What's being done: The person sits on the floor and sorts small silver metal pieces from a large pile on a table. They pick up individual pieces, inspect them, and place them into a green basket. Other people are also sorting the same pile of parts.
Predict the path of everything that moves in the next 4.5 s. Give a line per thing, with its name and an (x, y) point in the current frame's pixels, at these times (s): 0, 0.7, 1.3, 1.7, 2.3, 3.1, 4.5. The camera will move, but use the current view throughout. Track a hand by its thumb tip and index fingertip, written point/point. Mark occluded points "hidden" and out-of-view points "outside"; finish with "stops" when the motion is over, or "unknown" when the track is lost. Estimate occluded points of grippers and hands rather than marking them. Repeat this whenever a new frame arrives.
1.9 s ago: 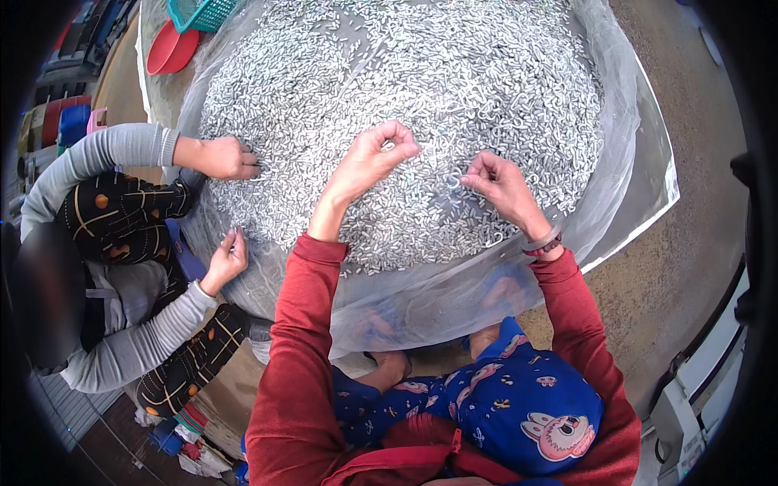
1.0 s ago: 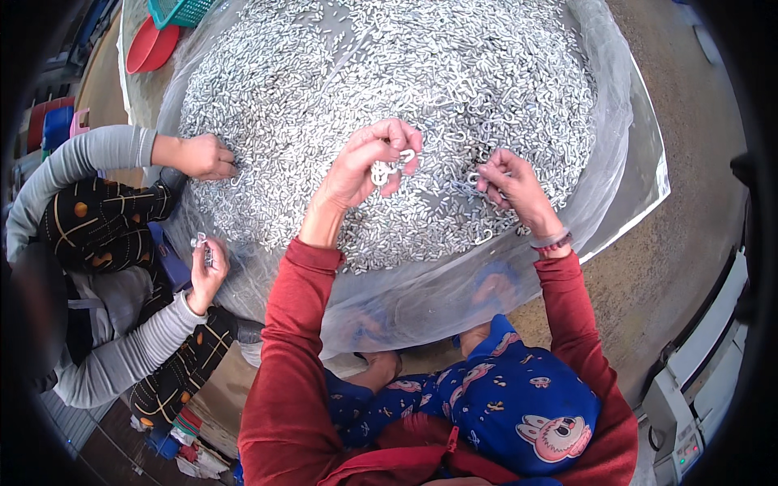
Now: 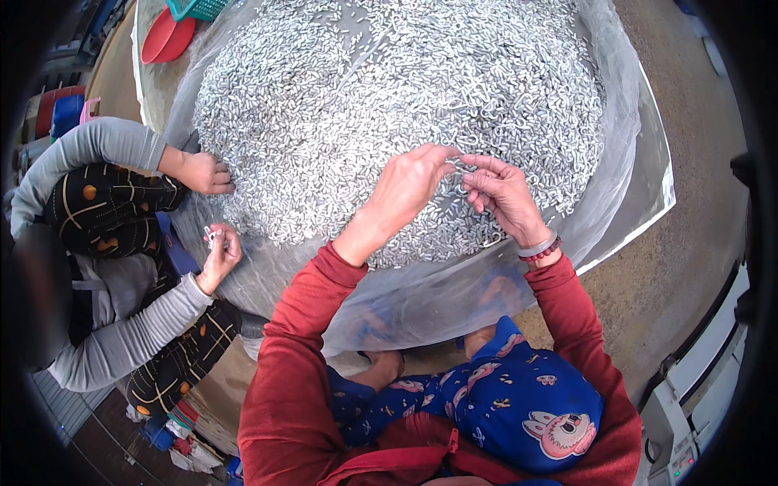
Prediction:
bunch of silver metal hooks: (479, 180) (486, 195) (525, 212) (513, 224) (511, 212) (508, 190) (535, 177)
left hand: (449, 169)/(453, 155) (446, 195)/(446, 189) (469, 187)/(468, 177) (428, 159)/(416, 154) (422, 140)/(419, 153) (421, 155)/(423, 142) (406, 114)/(400, 111)
right hand: (471, 175)/(461, 163) (469, 200)/(457, 182) (508, 214)/(508, 208) (496, 221)/(499, 221) (476, 182)/(478, 178) (506, 162)/(498, 173) (535, 155)/(528, 163)

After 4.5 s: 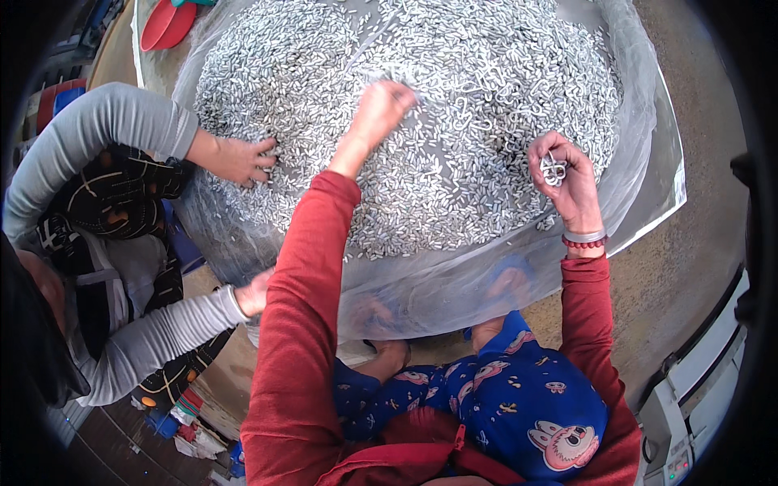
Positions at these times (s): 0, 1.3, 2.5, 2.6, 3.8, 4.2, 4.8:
bunch of silver metal hooks: hidden (428, 141) hidden hidden (453, 129) hidden hidden
bunch of silver metal hooks: (553, 170) (509, 159) (557, 203) (553, 202) (464, 118) hidden hidden
left hand: (419, 98)/(413, 95) (434, 109)/(456, 130) (516, 151)/(510, 141) (506, 147)/(500, 139) (427, 95)/(443, 91) outside (463, 141)/(478, 125)
right hand: (553, 147)/(546, 155) (500, 143)/(491, 143) (550, 186)/(544, 172) (543, 187)/(538, 181) (491, 168)/(477, 129) (563, 144)/(573, 101) (508, 184)/(505, 152)

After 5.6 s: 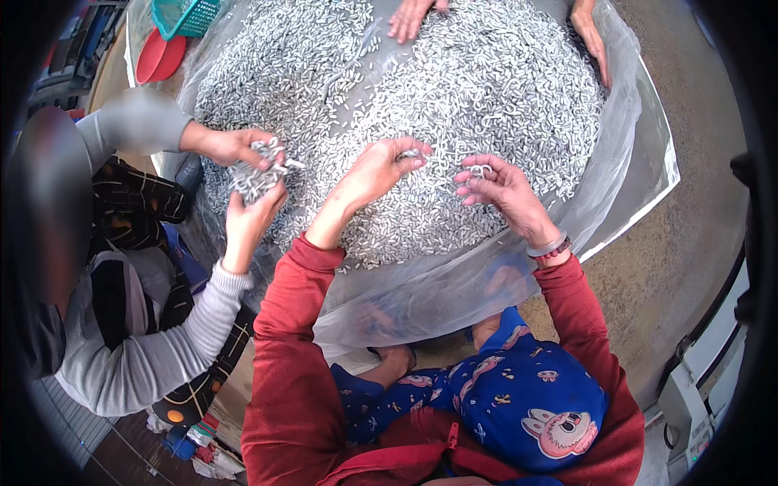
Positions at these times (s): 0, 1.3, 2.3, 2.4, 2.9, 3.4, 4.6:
bunch of silver metal hooks: (479, 173) (464, 177) (456, 168) (457, 171) (506, 172) (478, 155) (492, 160)
bunch of silver metal hooks: (411, 154) hidden hidden hidden hidden (398, 167) hidden
left hand: (422, 164)/(425, 148) (437, 174)/(438, 160) (448, 175)/(452, 143) (443, 176)/(446, 140) (425, 161)/(424, 175) (412, 179)/(403, 171) (428, 167)/(419, 167)
right hand: (473, 176)/(462, 164) (465, 169)/(457, 169) (467, 159)/(458, 173) (470, 160)/(461, 174) (507, 143)/(489, 147) (453, 157)/(462, 160) (473, 164)/(475, 158)

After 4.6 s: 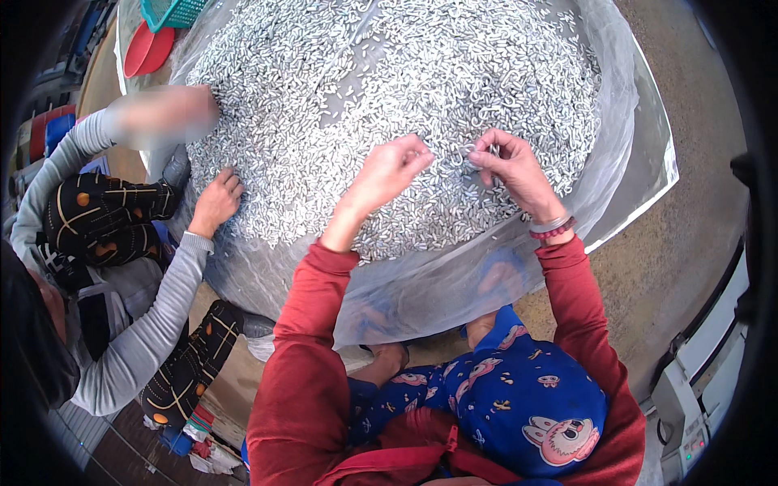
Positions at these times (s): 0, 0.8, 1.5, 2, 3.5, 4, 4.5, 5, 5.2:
bunch of silver metal hooks: (492, 153) (506, 170) (487, 163) (474, 158) (494, 206) (502, 189) (497, 186) (597, 190) (563, 183)
bunch of silver metal hooks: hidden hidden hidden (421, 146) hidden hidden (434, 205) (401, 163) (424, 153)
left hand: (425, 160)/(416, 159) (399, 153)/(393, 137) (442, 141)/(433, 132) (446, 140)/(439, 138) (446, 217)/(446, 214) (451, 209)/(450, 206) (460, 195)/(455, 194) (412, 147)/(400, 154) (436, 159)/(431, 149)
right hand: (472, 157)/(474, 151) (502, 143)/(500, 159) (459, 166)/(462, 153) (461, 138)/(450, 134) (478, 212)/(475, 214) (483, 195)/(479, 196) (479, 188)/(473, 184) (608, 178)/(594, 182) (551, 169)/(544, 172)

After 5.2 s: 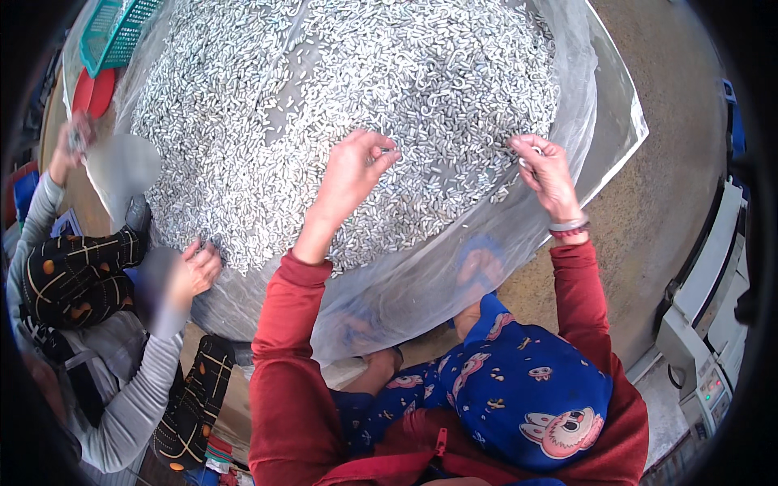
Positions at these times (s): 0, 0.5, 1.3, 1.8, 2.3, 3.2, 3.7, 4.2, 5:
bunch of silver metal hooks: (532, 158) (454, 162) (457, 143) (460, 132) (469, 187) (497, 167) (466, 156) (479, 133) (488, 152)
bunch of silver metal hooks: (381, 152) (353, 154) (327, 140) (312, 132) hidden hidden hidden (344, 153) (341, 139)
left hand: (394, 156)/(388, 146) (358, 138)/(352, 158) (362, 118)/(369, 120) (336, 137)/(329, 128) (337, 133)/(321, 141) (411, 149)/(404, 144) (390, 150)/(386, 144) (340, 117)/(372, 137) (365, 143)/(364, 142)
right hand: (518, 146)/(511, 150) (428, 163)/(426, 157) (487, 139)/(505, 112) (430, 141)/(434, 140) (450, 195)/(444, 181) (479, 166)/(475, 164) (443, 165)/(447, 167) (451, 136)/(454, 140) (500, 145)/(466, 141)

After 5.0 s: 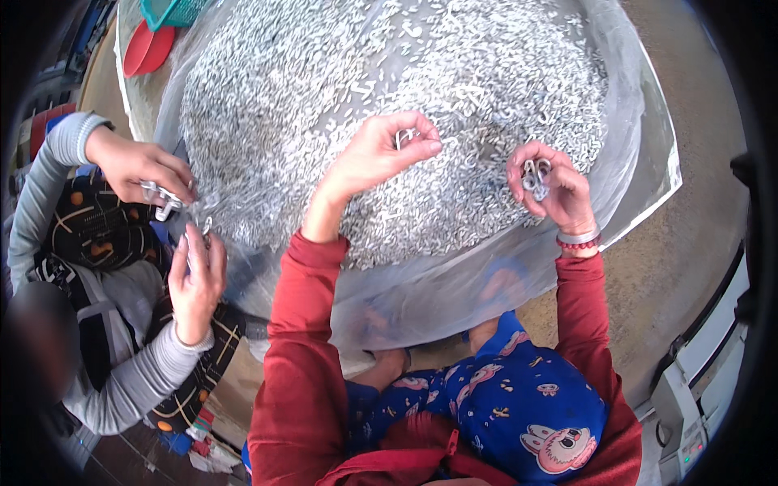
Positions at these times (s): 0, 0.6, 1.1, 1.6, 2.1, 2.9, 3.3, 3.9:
bunch of silver metal hooks: (536, 177) (486, 157) (527, 173) (554, 190) (469, 174) (527, 162) (517, 171) (517, 179)
bunch of silver metal hooks: (405, 139) (364, 155) (325, 173) hidden hidden hidden hidden hidden
left hand: (427, 147)/(426, 146) (386, 222)/(383, 217) (318, 152)/(321, 169) (399, 154)/(387, 147) (445, 172)/(438, 166) (446, 153)/(447, 135) (462, 163)/(460, 157) (467, 173)/(463, 166)
right hand: (548, 173)/(518, 163) (482, 164)/(477, 150) (510, 162)/(498, 168) (555, 192)/(555, 187) (460, 158)/(447, 164) (495, 160)/(494, 161) (512, 147)/(502, 153) (503, 150)/(494, 156)

